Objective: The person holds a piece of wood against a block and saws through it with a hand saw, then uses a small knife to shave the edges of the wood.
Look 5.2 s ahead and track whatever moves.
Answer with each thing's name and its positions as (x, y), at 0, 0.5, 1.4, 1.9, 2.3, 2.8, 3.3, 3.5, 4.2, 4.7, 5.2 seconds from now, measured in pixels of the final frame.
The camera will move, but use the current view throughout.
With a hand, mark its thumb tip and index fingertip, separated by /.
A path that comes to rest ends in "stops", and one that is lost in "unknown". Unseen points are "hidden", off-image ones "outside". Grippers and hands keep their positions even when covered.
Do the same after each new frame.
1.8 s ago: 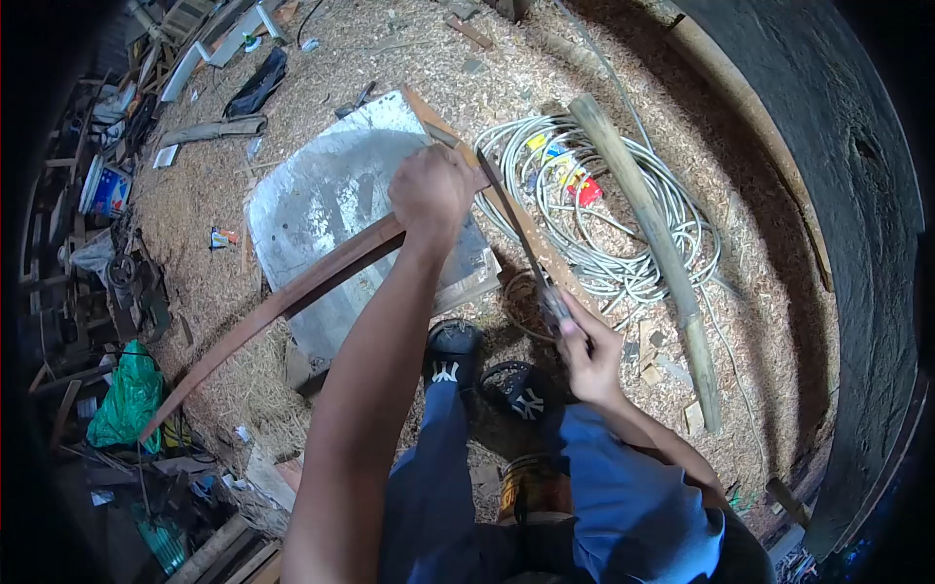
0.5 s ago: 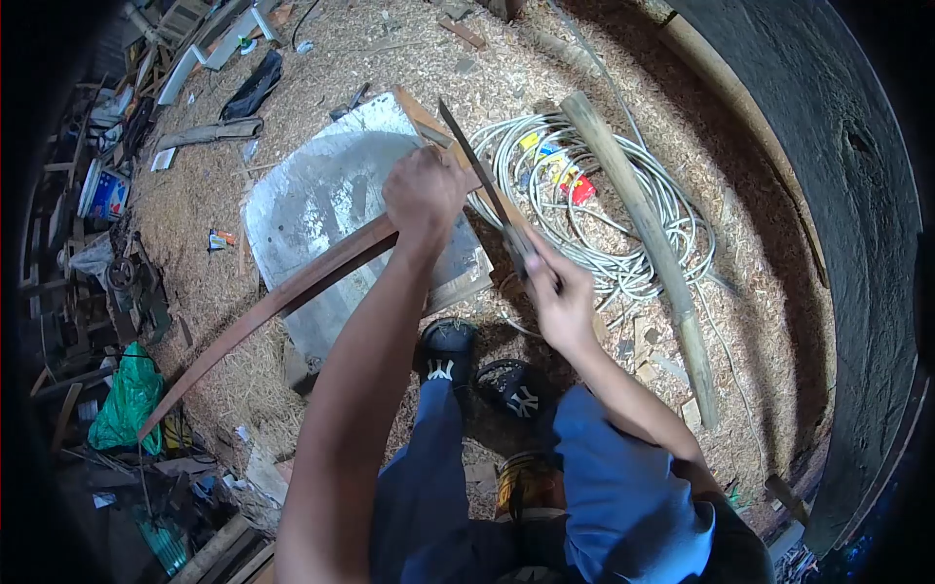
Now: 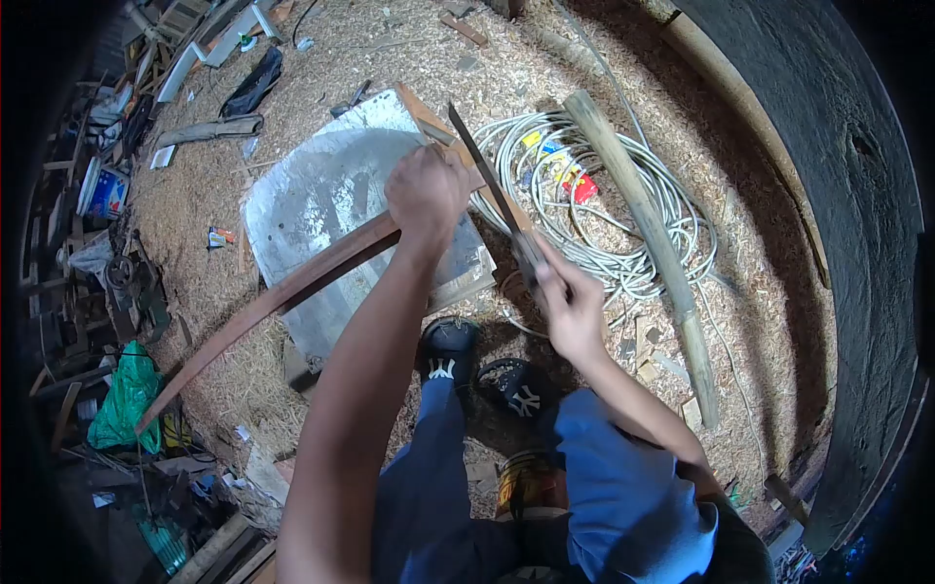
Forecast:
hand saw: (504, 207) (509, 224) (521, 246) (521, 248) (503, 215) (511, 226) (512, 226) (524, 255) (494, 195) stops
right hand: (535, 263)/(533, 235) (538, 288)/(536, 256) (553, 313)/(552, 283) (552, 313)/(552, 280) (534, 278)/(535, 246) (543, 288)/(541, 259) (545, 285)/(544, 256) (559, 323)/(555, 293) (528, 253)/(529, 223) stops

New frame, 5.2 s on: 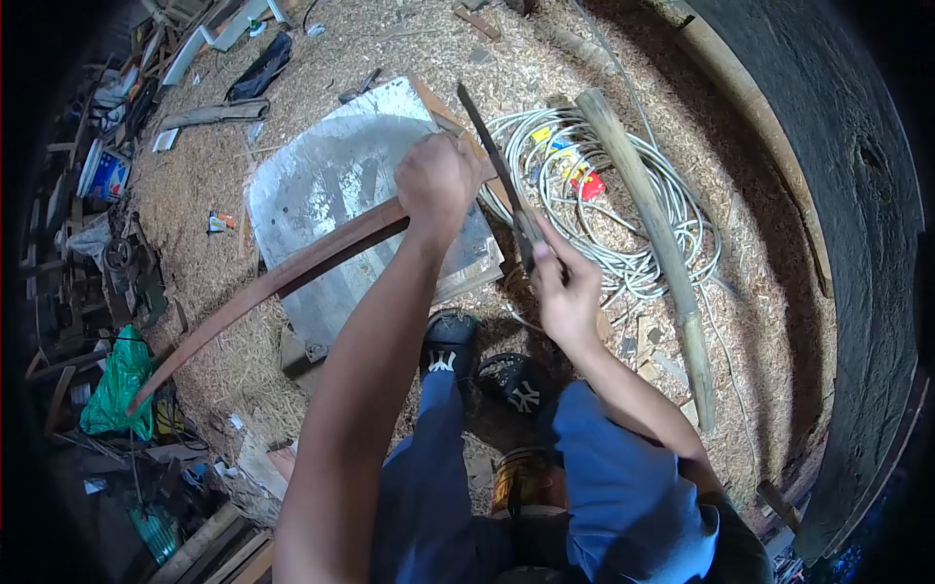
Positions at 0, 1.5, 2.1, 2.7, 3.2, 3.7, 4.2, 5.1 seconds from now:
hand saw: (508, 188) (520, 209) (510, 193) stops
right hand: (536, 243)/(537, 216) (545, 272)/(545, 239) (538, 250)/(540, 219) (547, 259)/(547, 231) (540, 259)/(541, 229) (539, 261)/(539, 233) (543, 262)/(543, 238) (544, 254)/(542, 224)

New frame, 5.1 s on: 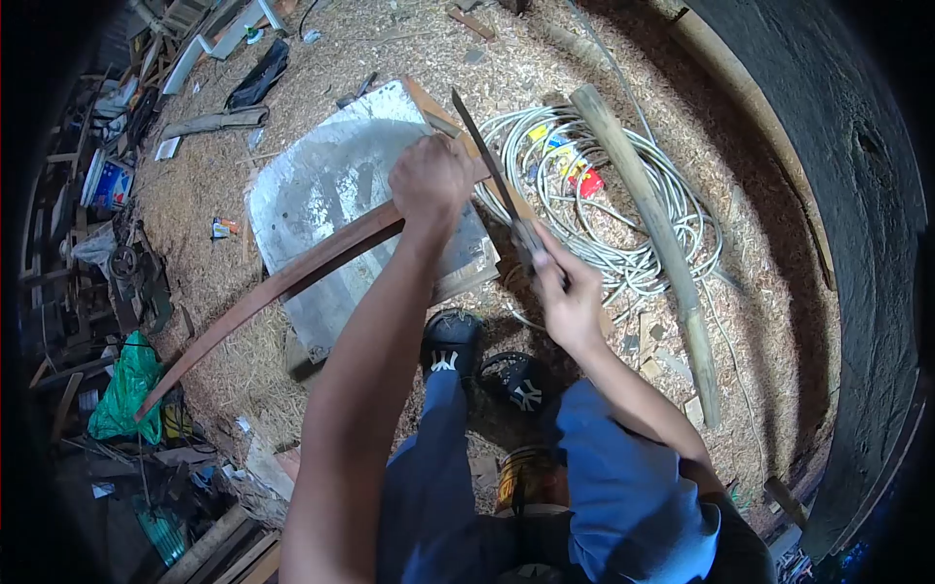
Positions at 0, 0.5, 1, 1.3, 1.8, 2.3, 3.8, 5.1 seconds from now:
long reddish wooden strip: (292, 273) (293, 270) (293, 274) (293, 276) (311, 267) (303, 262) (297, 273) (292, 268)
hand saw: (507, 197) (510, 204) (515, 212) (532, 246) (507, 196) (508, 196) (530, 243) (506, 197)
left hand: (456, 138)/(441, 147) (453, 137)/(439, 154) (455, 135)/(443, 152) (452, 140)/(437, 152) (453, 161)/(438, 164) (453, 184)/(449, 165) (468, 177)/(462, 167) (473, 181)/(472, 172)
right hand: (538, 253)/(537, 223) (537, 263)/(537, 233) (547, 273)/(546, 241) (567, 311)/(564, 279) (541, 253)/(537, 226) (551, 245)/(538, 197) (567, 316)/(564, 283) (537, 256)/(537, 227)

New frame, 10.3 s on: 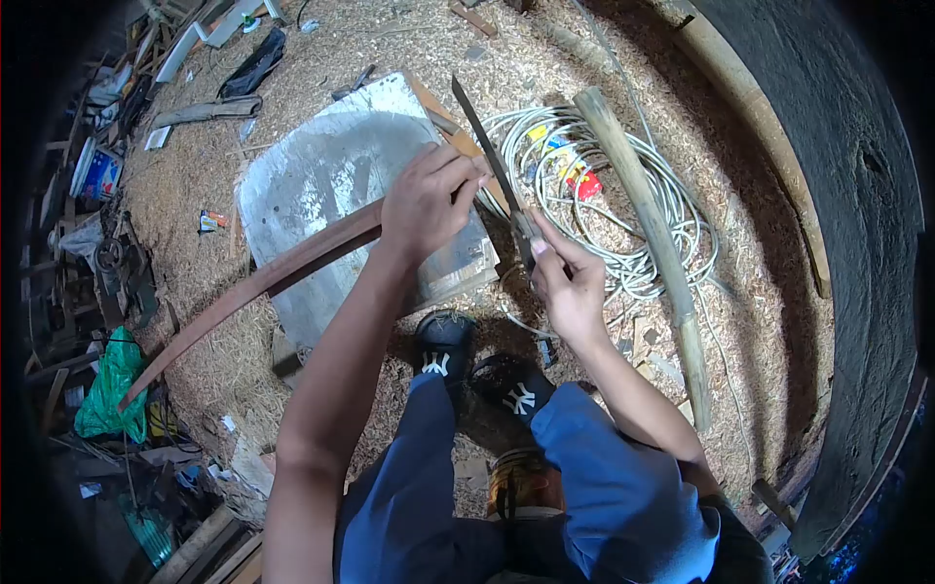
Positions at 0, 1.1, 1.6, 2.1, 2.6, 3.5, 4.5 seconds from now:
hand saw: (507, 190) (511, 195) (513, 200) (507, 186) (505, 184) (524, 232) (533, 250)
right hand: (536, 245)/(535, 215) (543, 249)/(541, 220) (541, 251)/(539, 222) (534, 236)/(532, 208) (533, 235)/(529, 207) (554, 292)/(553, 259) (567, 311)/(563, 279)

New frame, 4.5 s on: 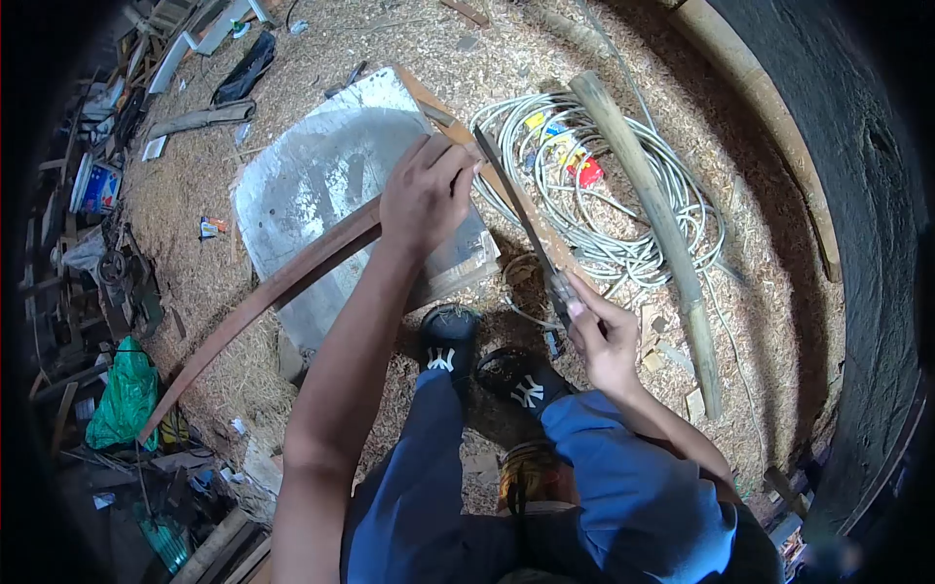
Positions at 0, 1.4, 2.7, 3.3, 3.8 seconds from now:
hand saw: (533, 241) (529, 230) (512, 195) (506, 184) (507, 195)
right hand: (570, 302)/(565, 270) (563, 290)/(560, 257) (538, 244)/(535, 214) (539, 237)/(535, 209) (536, 247)/(533, 215)

